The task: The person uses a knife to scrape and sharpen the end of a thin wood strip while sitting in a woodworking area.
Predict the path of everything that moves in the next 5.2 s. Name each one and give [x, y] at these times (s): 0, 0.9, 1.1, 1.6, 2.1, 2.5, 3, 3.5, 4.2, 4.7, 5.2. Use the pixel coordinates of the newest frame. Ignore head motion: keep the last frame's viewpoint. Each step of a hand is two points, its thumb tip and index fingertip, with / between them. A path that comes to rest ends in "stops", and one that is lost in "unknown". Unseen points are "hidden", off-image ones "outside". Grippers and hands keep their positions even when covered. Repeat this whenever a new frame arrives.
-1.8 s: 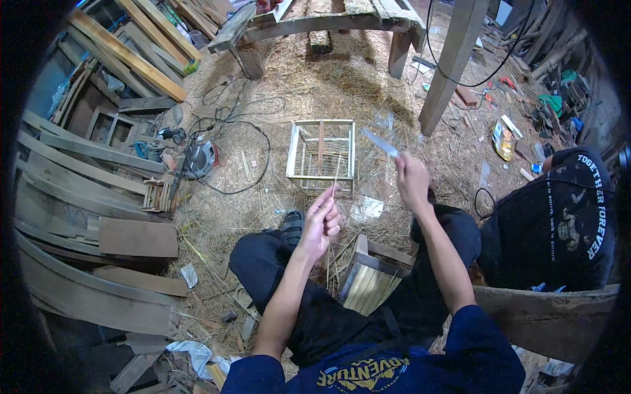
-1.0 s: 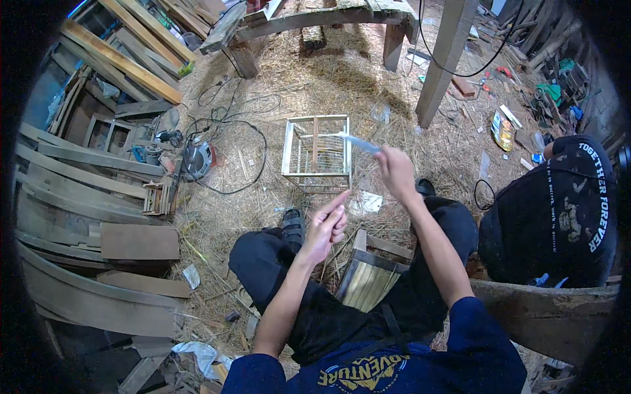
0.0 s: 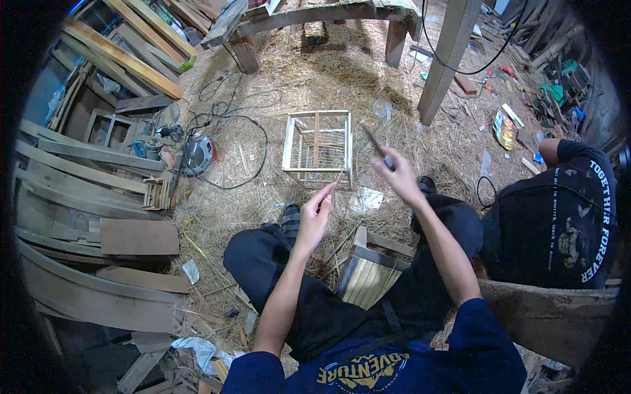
steel knife with dark handle: [380, 150] [366, 174] [358, 175] [376, 156] [344, 175] [344, 175] [331, 183] [336, 190] [352, 173] [361, 163] [381, 157]
thin wood strip: [338, 180] [324, 225] [317, 221] [337, 127] [328, 158] [329, 163] [329, 163] [349, 139] [356, 149] [365, 148] [353, 155]
left hand: [330, 197]/[332, 184] [342, 201]/[343, 190] [344, 201]/[345, 193] [339, 189]/[333, 174] [333, 184]/[336, 180] [331, 184]/[334, 181] [328, 187]/[327, 181] [331, 193]/[335, 181] [338, 196]/[342, 188] [338, 197]/[342, 188] [333, 198]/[339, 190]
right hand: [375, 157]/[375, 157] [367, 174]/[367, 162] [365, 187]/[367, 181] [368, 174]/[369, 178] [341, 192]/[341, 202] [340, 190]/[342, 200] [341, 189]/[341, 182] [346, 198]/[347, 180] [360, 182]/[368, 171] [367, 175]/[377, 164] [388, 164]/[399, 160]

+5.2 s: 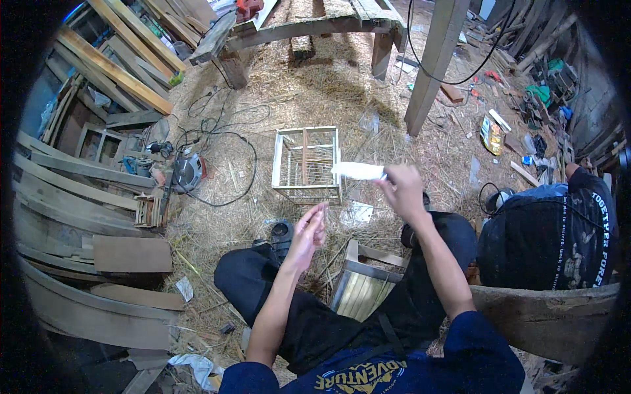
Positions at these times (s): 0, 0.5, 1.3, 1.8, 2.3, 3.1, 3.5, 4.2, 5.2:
steel knife with dark handle: [368, 172] [328, 202] [361, 159] [323, 209] [323, 213] [324, 215] [329, 205] [413, 134] [356, 167]
thin wood strip: [340, 172] [331, 157] [348, 173] [344, 155] [340, 159] [345, 171] [341, 152] [334, 188] [345, 184]
left hand: [322, 215]/[327, 207] [327, 205]/[334, 200] [336, 219]/[343, 217] [324, 211]/[327, 206] [326, 213]/[327, 204] [325, 215]/[327, 210] [328, 208]/[331, 203] [318, 232]/[322, 230] [331, 218]/[337, 216]
right hand: [375, 179]/[386, 175] [337, 210]/[344, 197] [364, 173]/[371, 167] [333, 216]/[338, 203] [333, 220]/[337, 204] [334, 221]/[341, 207] [340, 211]/[347, 197] [403, 152]/[412, 156] [344, 184]/[343, 187]

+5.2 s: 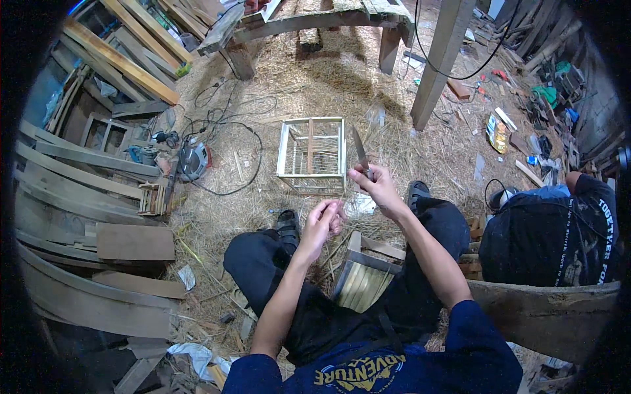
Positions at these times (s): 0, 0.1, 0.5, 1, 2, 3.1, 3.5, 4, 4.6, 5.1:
steel knife with dark handle: [362, 156] [359, 159] [350, 167] [327, 201] [340, 186] [330, 205] [336, 195] [363, 157] [370, 155] [331, 189]
thin wood strip: [350, 172] [349, 172] [343, 180] [331, 182] [327, 189] [341, 168] [343, 167] [341, 180] [326, 175] [333, 178]
left hand: [335, 206]/[341, 205] [334, 202]/[342, 200] [332, 200]/[339, 198] [322, 198]/[324, 192] [319, 204]/[326, 201] [331, 206]/[331, 198] [329, 207]/[329, 202] [326, 216]/[331, 207] [316, 206]/[321, 196] [327, 204]/[331, 194]
right hand: [349, 172]/[348, 175] [348, 176]/[346, 180] [344, 183]/[340, 181] [334, 208]/[338, 196] [345, 194]/[355, 183] [340, 211]/[346, 197] [346, 199]/[352, 186] [364, 173]/[371, 165] [372, 162]/[379, 163] [343, 194]/[348, 182]

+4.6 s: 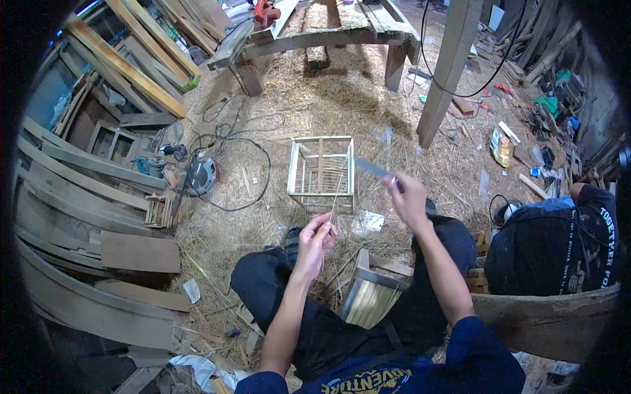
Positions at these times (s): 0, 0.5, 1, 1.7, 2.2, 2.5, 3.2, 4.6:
steel knife with dark handle: [380, 172] [342, 206] [334, 225] [341, 221] [340, 225] [338, 223] [337, 219] [352, 207]
thin wood strip: [337, 192] [344, 195] [351, 192] [354, 194] [360, 186] [358, 177] [353, 190] [356, 193]
left hand: [327, 223]/[331, 213] [338, 221]/[342, 211] [337, 221]/[339, 208] [344, 223]/[346, 209] [343, 222]/[347, 210] [342, 219]/[346, 206] [340, 218]/[343, 207] [343, 226]/[347, 214]
right hand: [382, 180]/[388, 180] [354, 211]/[358, 199] [346, 230]/[349, 216] [352, 227]/[356, 217] [351, 230]/[355, 215] [350, 227]/[355, 212] [349, 226]/[353, 213] [362, 210]/[365, 200]

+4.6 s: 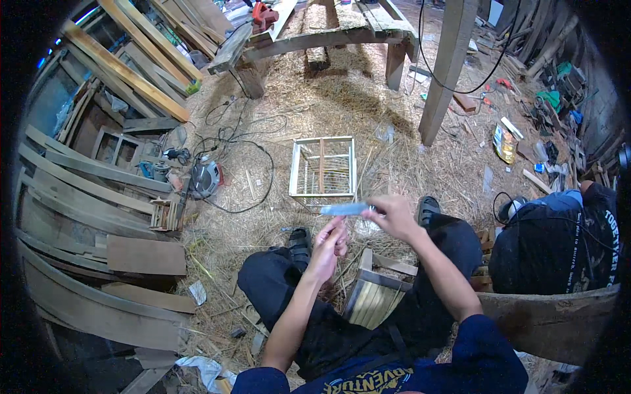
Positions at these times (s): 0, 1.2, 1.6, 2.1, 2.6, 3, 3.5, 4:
steel knife with dark handle: [353, 209] [358, 204] [358, 189] [369, 187] [365, 198] [379, 175] [364, 199] [359, 203]
thin wood strip: [357, 195] [356, 189] [358, 201] [361, 202] [364, 207] [370, 199] [358, 196] [363, 197]
left hand: [345, 228]/[349, 216] [345, 224]/[349, 212] [346, 227]/[351, 218] [350, 225]/[357, 216] [353, 224]/[357, 215] [356, 227]/[364, 220] [347, 218]/[351, 212] [353, 229]/[357, 218]
right hand: [364, 212]/[367, 202] [366, 211]/[369, 193] [362, 203]/[368, 192] [372, 199]/[380, 192] [368, 203]/[373, 193] [371, 186]/[370, 189] [361, 203]/[360, 199] [369, 210]/[372, 198]

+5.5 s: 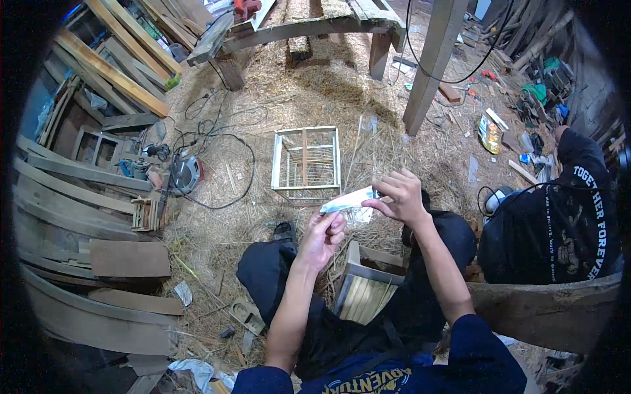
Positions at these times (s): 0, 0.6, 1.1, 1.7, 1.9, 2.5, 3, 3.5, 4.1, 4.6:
steel knife with dark handle: [357, 198] [348, 202] [351, 192] [334, 167] [357, 139] [331, 149] [327, 128] [331, 129] [340, 155] [369, 130]
thin wood strip: [347, 187] [345, 200] [344, 205] [345, 172] [341, 153] [326, 152] [320, 139] [314, 146] [335, 166] [343, 159]
left hand: [336, 212]/[341, 198] [330, 228]/[337, 217] [325, 222]/[330, 217] [323, 178]/[326, 180] [296, 166]/[298, 166] [309, 155]/[312, 156] [315, 136]/[317, 137] [314, 131]/[316, 135] [336, 159]/[338, 158] [341, 156]/[348, 157]
right hand: [367, 199]/[378, 186] [366, 192]/[379, 184] [353, 205]/[361, 190] [349, 173]/[349, 164] [358, 150]/[364, 146] [339, 152]/[341, 148] [321, 139]/[326, 147] [331, 130]/[332, 137] [348, 160]/[355, 151] [370, 139]/[375, 144]

